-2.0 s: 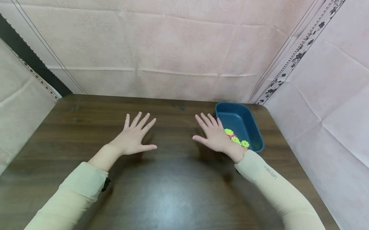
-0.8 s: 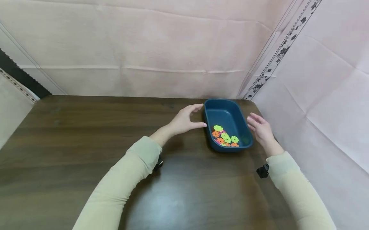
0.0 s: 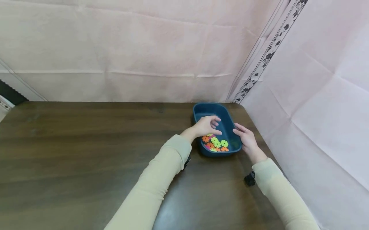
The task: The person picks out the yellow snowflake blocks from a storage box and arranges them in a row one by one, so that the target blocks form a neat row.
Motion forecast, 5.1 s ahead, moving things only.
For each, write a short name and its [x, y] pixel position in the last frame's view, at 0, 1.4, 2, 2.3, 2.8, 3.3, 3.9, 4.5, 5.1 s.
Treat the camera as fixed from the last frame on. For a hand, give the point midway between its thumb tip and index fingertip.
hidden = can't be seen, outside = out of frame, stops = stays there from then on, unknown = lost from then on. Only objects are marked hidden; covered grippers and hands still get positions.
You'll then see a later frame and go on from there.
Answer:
yellow snowflake block: [214, 141] [216, 140] [221, 132] [219, 124] [199, 111] [176, 117] [171, 130] [171, 135] [171, 135]
left hand: [221, 126] [215, 139] [220, 130] [218, 122] [197, 109] [174, 115] [169, 129] [169, 132] [201, 112]

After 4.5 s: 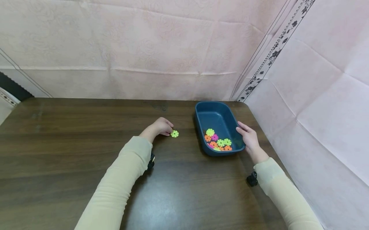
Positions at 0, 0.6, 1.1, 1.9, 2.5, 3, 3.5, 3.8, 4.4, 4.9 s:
yellow snowflake block: [210, 132] [210, 132] [210, 132] hidden hidden [220, 132] [219, 125] [215, 118] [186, 112] [169, 122]
left hand: [172, 130] [205, 111] [217, 120] [214, 130] [216, 134] [219, 131] [219, 124] [214, 118] [185, 112] [167, 121]

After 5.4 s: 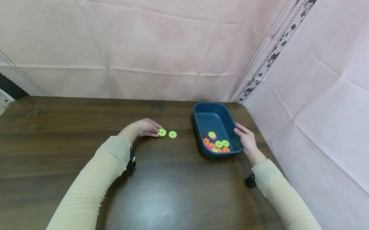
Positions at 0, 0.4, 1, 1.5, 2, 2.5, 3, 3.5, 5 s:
yellow snowflake block: [212, 135] [212, 135] [212, 135] [212, 135] [212, 135] [212, 135] [213, 137] [213, 136] [203, 114]
left hand: [160, 131] [159, 132] [194, 111] [218, 119] [218, 126] [213, 130] [212, 133] [211, 132] [202, 111]

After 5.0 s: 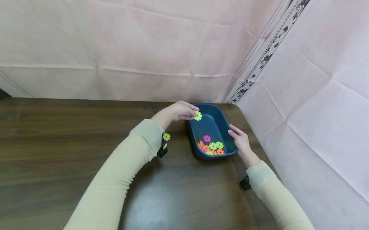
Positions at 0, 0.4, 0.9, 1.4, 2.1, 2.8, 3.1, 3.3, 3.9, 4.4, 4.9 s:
yellow snowflake block: [198, 116] [179, 117] [153, 126] [142, 135] [141, 138] stops
left hand: [197, 113] [176, 114] [150, 123] [140, 131] [141, 127] [204, 119] [216, 130] [216, 138] [212, 149] [212, 153] [211, 153]

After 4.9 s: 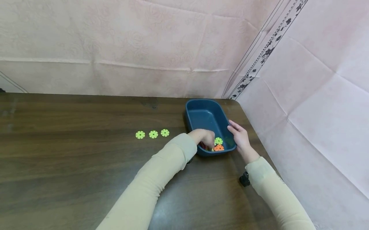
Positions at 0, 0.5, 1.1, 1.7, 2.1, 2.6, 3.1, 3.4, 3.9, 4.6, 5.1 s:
yellow snowflake block: [211, 149] [213, 146] [214, 130] [187, 114] [166, 116] [140, 121] [130, 132] [130, 135] stops
left hand: [211, 149] [213, 144] [213, 128] [186, 112] [164, 114] [138, 119] [127, 129] [127, 131] [130, 124] [196, 115] [214, 133]

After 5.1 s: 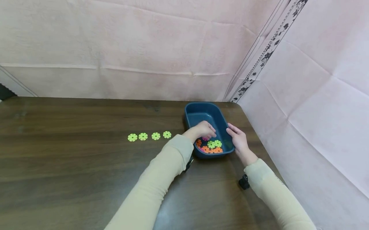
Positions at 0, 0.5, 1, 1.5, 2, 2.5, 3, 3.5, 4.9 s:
yellow snowflake block: [211, 144] [211, 145] [212, 146] [211, 145] [216, 139] [216, 130] [207, 117] [186, 110] [121, 132]
left hand: [215, 135] [211, 144] [210, 144] [208, 142] [216, 137] [216, 127] [205, 115] [184, 107] [119, 129]

